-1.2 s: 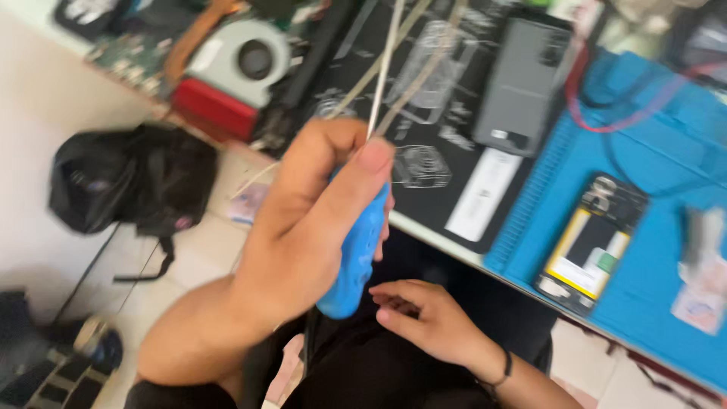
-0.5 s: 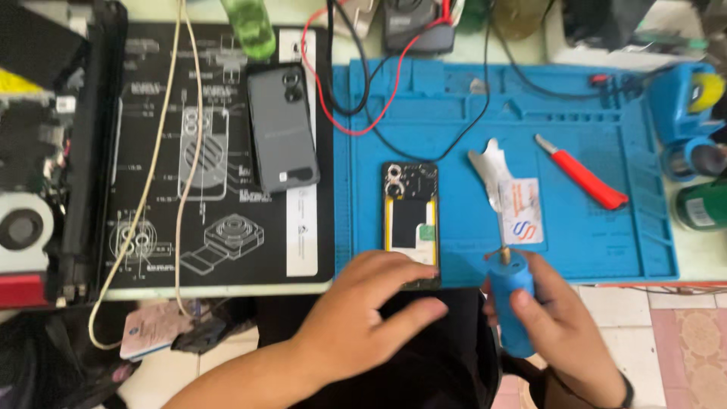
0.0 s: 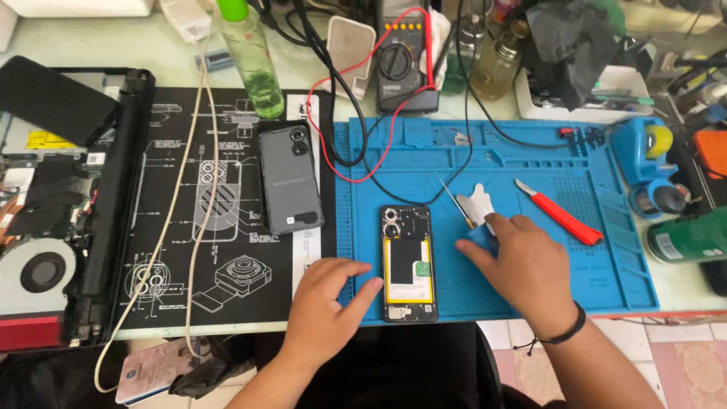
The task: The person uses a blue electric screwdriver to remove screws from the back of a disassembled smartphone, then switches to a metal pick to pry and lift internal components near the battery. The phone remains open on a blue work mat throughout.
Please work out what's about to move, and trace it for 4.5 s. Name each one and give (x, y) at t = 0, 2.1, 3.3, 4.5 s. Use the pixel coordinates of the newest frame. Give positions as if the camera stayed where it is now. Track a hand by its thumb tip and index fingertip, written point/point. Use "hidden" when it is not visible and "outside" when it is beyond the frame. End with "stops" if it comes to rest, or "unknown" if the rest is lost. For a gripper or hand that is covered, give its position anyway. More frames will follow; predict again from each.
blue electric screwdriver: (484, 239) (498, 264) (554, 370) (524, 352)
opened smartphone with exposed battery: (408, 264) (408, 264) (409, 247) (411, 248)
left hand: (375, 285)/(365, 270) (389, 299)/(371, 282) (399, 332)/(387, 287) (424, 338)/(401, 298)
right hand: (461, 243)/(488, 218) (421, 137)/(429, 105) (559, 403)/(542, 339) (532, 386)/(512, 329)

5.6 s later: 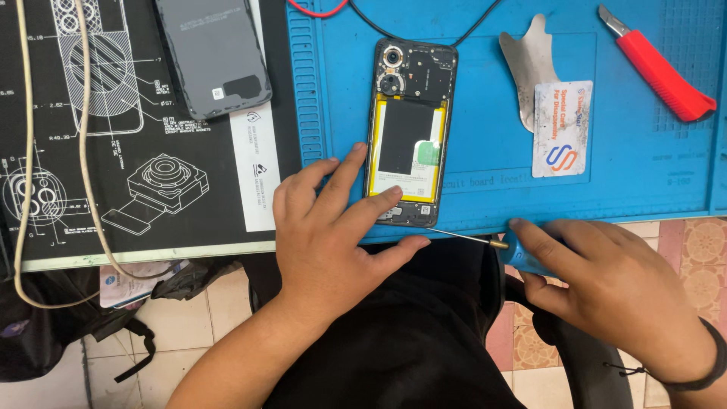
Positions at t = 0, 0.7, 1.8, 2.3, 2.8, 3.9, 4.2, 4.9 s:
blue electric screwdriver: (536, 254) (533, 254) (443, 336) (434, 333) (433, 330) (435, 326) (434, 325) (442, 317)
opened smartphone with exposed battery: (410, 134) (411, 137) (403, 141) stops
left hand: (419, 244)/(392, 194) (425, 245)/(391, 199) (427, 248)/(422, 210) (429, 261)/(430, 228) (428, 259)/(433, 229) (426, 257)/(431, 229) (427, 258)/(433, 231) (426, 251)/(437, 225)
right hand: (525, 285)/(521, 228) (523, 286)/(518, 224) (429, 322)/(431, 290) (419, 322)/(420, 291) (419, 317)/(418, 287) (426, 326)/(427, 282) (419, 325)/(428, 280) (429, 315)/(429, 271)

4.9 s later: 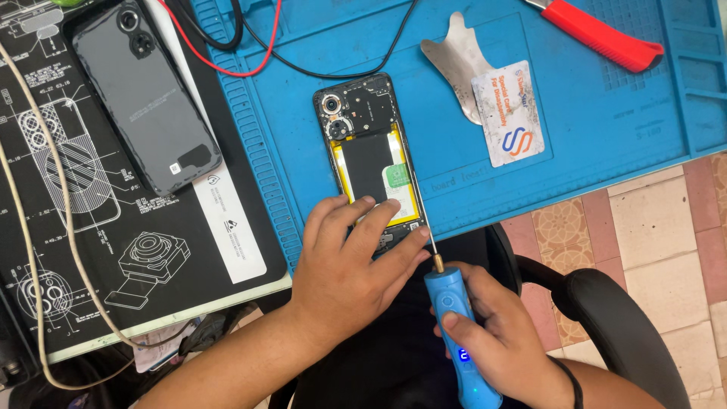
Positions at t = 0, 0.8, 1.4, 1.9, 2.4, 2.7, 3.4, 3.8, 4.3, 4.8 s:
blue electric screwdriver: (457, 318) (448, 295) (458, 292) (476, 223) (467, 220) (466, 217) (466, 213) (466, 213) (470, 209) (543, 185)
opened smartphone with exposed battery: (370, 162) (370, 164) (374, 165) (379, 164) (381, 165) (381, 164) (383, 162) (384, 162) (386, 162) (394, 152)
left hand: (421, 258)/(424, 231) (409, 254)/(419, 217) (416, 257)/(420, 215) (427, 248)/(429, 183) (432, 251)/(425, 176) (434, 251)/(426, 175) (437, 248)/(424, 172) (436, 247)/(423, 171) (447, 251)/(419, 174) (437, 212)/(421, 130)
right hand: (445, 318)/(438, 273) (434, 285)/(429, 252) (446, 288)/(441, 242) (457, 220)/(451, 185) (451, 216)/(448, 186) (451, 213)/(453, 189) (450, 209)/(457, 179) (448, 209)/(452, 178) (450, 207)/(455, 175) (528, 184)/(525, 141)

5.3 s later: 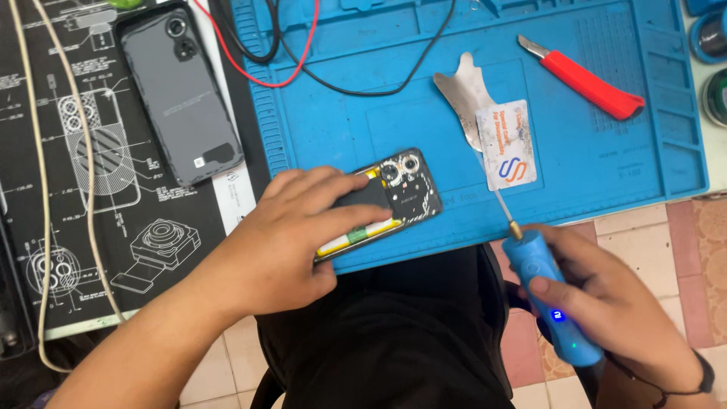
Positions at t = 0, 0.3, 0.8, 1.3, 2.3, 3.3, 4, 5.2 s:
blue electric screwdriver: (543, 281) (507, 327) (475, 339) (476, 336) (469, 315) (470, 300) (484, 296) (469, 304)
left hand: (321, 268)/(383, 215) (339, 262)/(379, 216) (430, 305)/(435, 244) (429, 309)/(443, 245) (431, 306)/(439, 229) (437, 295)/(438, 220) (445, 295)/(443, 219) (440, 290)/(440, 225)
right hand: (530, 284)/(518, 235) (501, 334)/(487, 278) (464, 342)/(456, 290) (466, 336)/(459, 287) (455, 311)/(450, 270) (461, 293)/(456, 266) (472, 290)/(467, 259) (456, 299)/(458, 274)

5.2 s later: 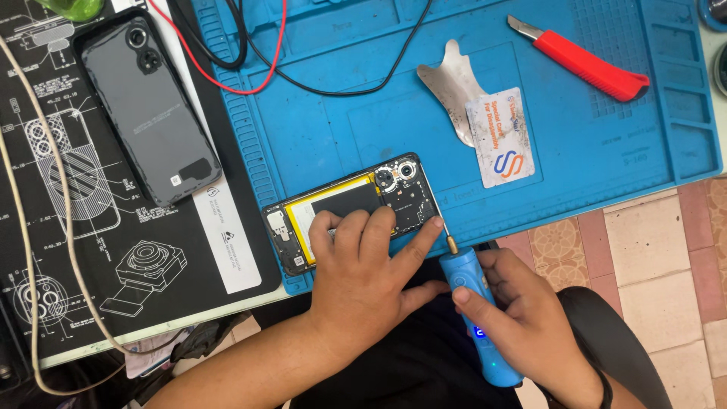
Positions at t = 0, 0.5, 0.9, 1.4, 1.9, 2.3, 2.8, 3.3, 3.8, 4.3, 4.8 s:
blue electric screwdriver: (473, 300) (472, 318) (472, 320) (470, 324) (473, 318) (477, 338) (477, 334) (566, 264) (558, 271) (482, 338) (473, 344)
opened smartphone with exposed battery: (350, 214) (349, 213) (350, 212) (349, 212) (349, 212) (346, 212) (349, 212) (356, 209) (353, 181) (339, 181) (338, 178)
left hand: (441, 289)/(437, 224) (434, 294)/(436, 233) (437, 295)/(437, 230) (434, 294)/(435, 232) (436, 293)/(439, 232) (435, 297)/(438, 243) (437, 293)/(443, 239) (351, 265)/(349, 159) (316, 182)/(381, 153) (400, 319)/(407, 270) (399, 324)/(422, 273)
right hand: (459, 296)/(460, 269) (459, 316)/(463, 290) (460, 318)/(464, 290) (459, 322)/(463, 294) (461, 315)/(466, 288) (466, 339)/(468, 307) (467, 330)/(472, 298) (555, 270)/(559, 221) (551, 272)/(552, 229) (475, 347)/(457, 297) (464, 347)/(449, 303)

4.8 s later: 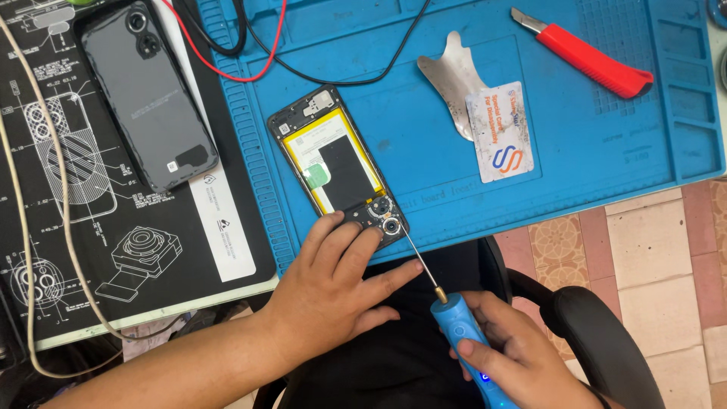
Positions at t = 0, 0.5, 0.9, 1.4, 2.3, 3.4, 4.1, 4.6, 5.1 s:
blue electric screwdriver: (468, 341) (466, 341) (466, 340) (464, 337) (463, 327) (461, 319) (460, 316) (459, 310) (456, 302)
left hand: (394, 318)/(419, 268) (395, 311)/(419, 264) (399, 306)/(423, 259) (399, 307)/(419, 260) (403, 304)/(416, 252) (406, 302)/(417, 245) (408, 300)/(414, 243) stops
right hand: (459, 344)/(445, 300) (458, 344)/(448, 303) (460, 345)/(453, 301) (457, 342)/(446, 300) (453, 331)/(444, 291) (449, 321)/(442, 281) (449, 319)/(446, 279) (446, 312)/(440, 273) (444, 301)/(438, 263)

